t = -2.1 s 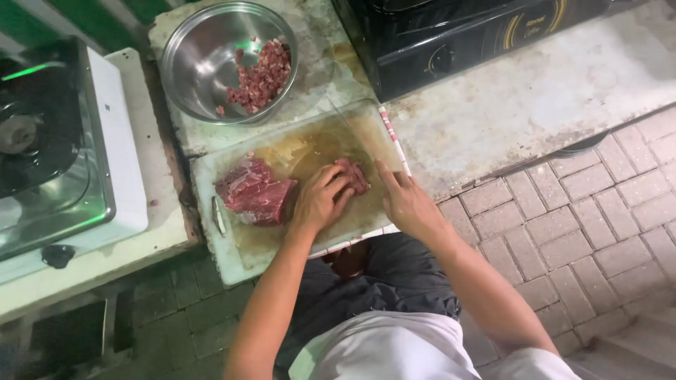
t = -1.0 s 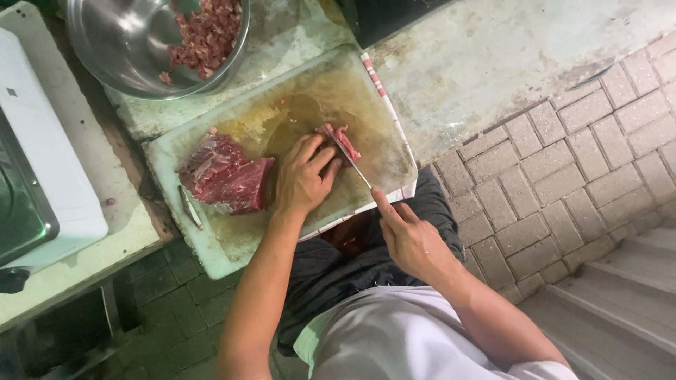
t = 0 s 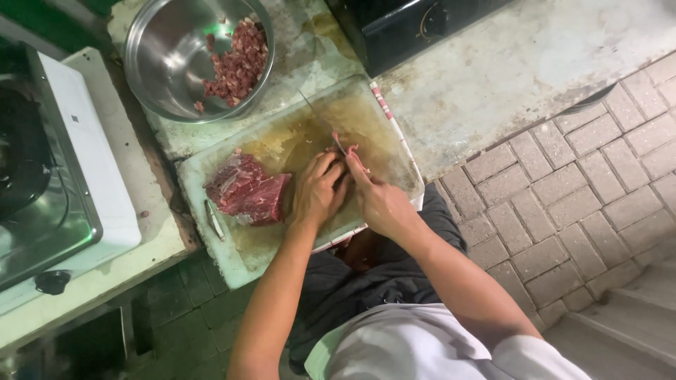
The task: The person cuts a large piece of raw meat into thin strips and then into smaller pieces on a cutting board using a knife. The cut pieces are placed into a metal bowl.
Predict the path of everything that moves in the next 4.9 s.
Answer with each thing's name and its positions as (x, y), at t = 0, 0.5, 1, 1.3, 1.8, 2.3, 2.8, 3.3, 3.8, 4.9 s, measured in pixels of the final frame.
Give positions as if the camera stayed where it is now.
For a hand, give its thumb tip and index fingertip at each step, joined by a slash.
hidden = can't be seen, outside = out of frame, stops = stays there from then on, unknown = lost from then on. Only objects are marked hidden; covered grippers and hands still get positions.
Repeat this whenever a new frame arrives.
kitchen knife with brown handle: (338, 144) (379, 134) (376, 140) (376, 140) (377, 139) (379, 170) (377, 195) (355, 168) (378, 200) (371, 196)
right hand: (359, 190)/(347, 155) (398, 179)/(390, 161) (481, 257)/(481, 247) (478, 277)/(476, 276) (406, 176)/(409, 140) (411, 206)/(397, 174) (410, 243)/(399, 208) (383, 210)/(370, 181) (407, 247)/(392, 213) (400, 239)/(387, 209)

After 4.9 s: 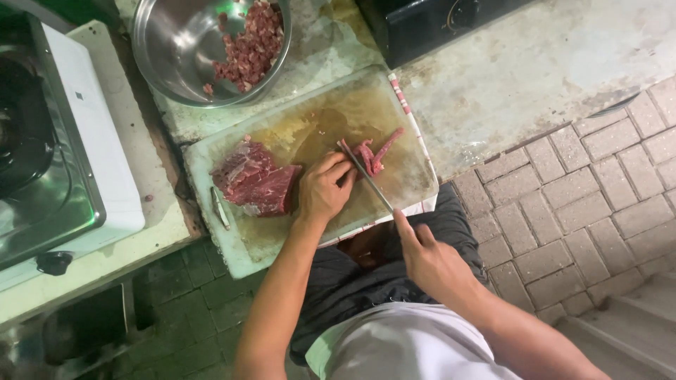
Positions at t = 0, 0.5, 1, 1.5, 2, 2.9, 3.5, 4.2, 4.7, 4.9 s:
kitchen knife with brown handle: (383, 198) (383, 199) (393, 199) (385, 214) (349, 162) (421, 186) (441, 145) (525, 73) stops
thin strips of raw meat: (360, 160) (359, 161) (355, 172) (360, 163) (357, 160) (363, 167) (370, 161) (412, 157) stops
left hand: (356, 168)/(356, 169) (354, 170)/(354, 170) (352, 179)/(351, 176) (354, 174)/(352, 177) (352, 173)/(350, 179) (346, 176)/(349, 168) (345, 180)/(352, 177) (421, 161)/(428, 152) (423, 167)/(418, 156) (412, 163)/(420, 154)
right hand: (410, 245)/(399, 213) (414, 249)/(398, 211) (422, 249)/(414, 213) (418, 254)/(405, 222) (377, 206)/(365, 176) (446, 230)/(442, 194) (458, 194)/(463, 160) (501, 117)/(534, 88) stops

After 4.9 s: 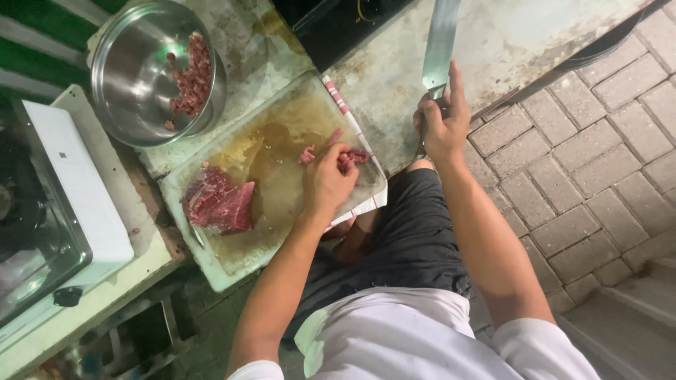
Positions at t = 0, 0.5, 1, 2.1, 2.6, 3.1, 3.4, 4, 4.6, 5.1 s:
kitchen knife with brown handle: (438, 55) (434, 61) (435, 65) (432, 65) (431, 68) (431, 67) (429, 65) (428, 68) (427, 64) (428, 59)
thin strips of raw meat: (348, 158) (271, 183) (291, 190) (283, 195) (283, 196) (287, 194) (294, 190) (313, 170) (315, 176) (319, 168)
left hand: (347, 164)/(351, 154) (278, 184)/(276, 169) (306, 205)/(298, 183) (270, 185)/(275, 172) (272, 201)/(276, 193) (275, 203)/(276, 192) (299, 202)/(291, 180) (318, 178)/(312, 163) (312, 148)/(316, 137) (341, 158)/(343, 165)

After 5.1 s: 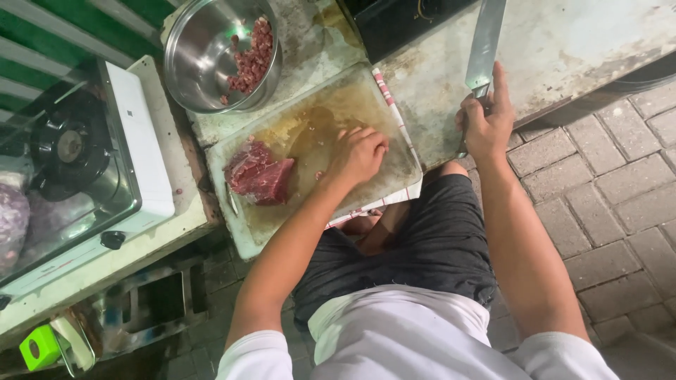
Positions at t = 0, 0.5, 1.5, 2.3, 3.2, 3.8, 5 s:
thin strips of raw meat: (359, 152) (339, 164) (341, 158) (298, 151) (283, 162) (332, 170) (337, 167)
left hand: (382, 145)/(383, 152) (318, 156)/(326, 153) (333, 161)/(337, 159) (286, 146)/(286, 147) (267, 157)/(267, 158) (325, 172)/(324, 151) (334, 164)/(337, 152)

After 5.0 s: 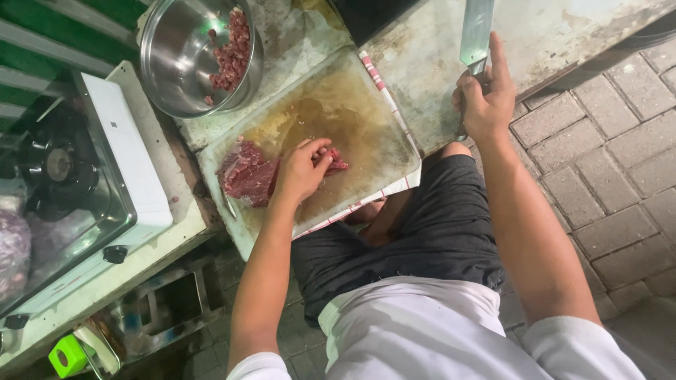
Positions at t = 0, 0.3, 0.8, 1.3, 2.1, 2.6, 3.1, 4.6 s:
kitchen knife with brown handle: (475, 40) (476, 38) (477, 39) (477, 35) (483, 32) (386, 179) (379, 196) (336, 146)
left hand: (328, 158)/(331, 144) (332, 161)/(340, 152) (347, 164)/(345, 152) (331, 173)/(324, 156) (349, 170)/(345, 155) (342, 166)/(339, 162) (340, 163)/(340, 159) (340, 173)/(330, 164)
right hand: (472, 78)/(496, 34) (471, 78)/(496, 34) (473, 78)/(498, 35) (473, 80)/(497, 35) (473, 82)/(504, 39) (412, 230)/(404, 196) (409, 240)/(394, 204) (366, 188)/(355, 151)

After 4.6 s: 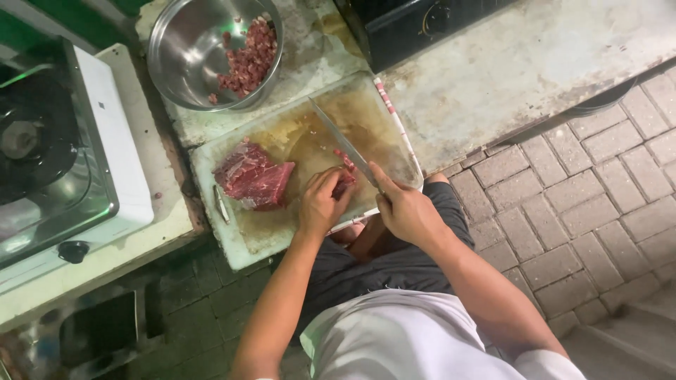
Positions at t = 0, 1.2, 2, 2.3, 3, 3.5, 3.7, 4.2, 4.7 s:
kitchen knife with brown handle: (357, 158) (376, 197) (337, 159) (346, 161) (371, 188) (377, 195) (371, 190) (351, 173) (347, 161)
thin strips of raw meat: (345, 177) (341, 182) (340, 178) (339, 187) (334, 179) (335, 180) (334, 180) (332, 180) (333, 186)
left hand: (355, 185)/(349, 175) (348, 177)/(345, 175) (348, 174)/(346, 171) (350, 181)/(347, 176) (346, 176)/(338, 165) (342, 175)/(341, 174) (342, 174)/(340, 171) (343, 173)/(341, 170) (346, 183)/(339, 177)
right hand: (381, 200)/(373, 165) (413, 244)/(399, 211) (368, 198)/(353, 168) (373, 199)/(363, 167) (398, 225)/(387, 192) (418, 236)/(399, 205) (413, 230)/(392, 201) (384, 207)/(364, 179) (376, 197)/(363, 165)

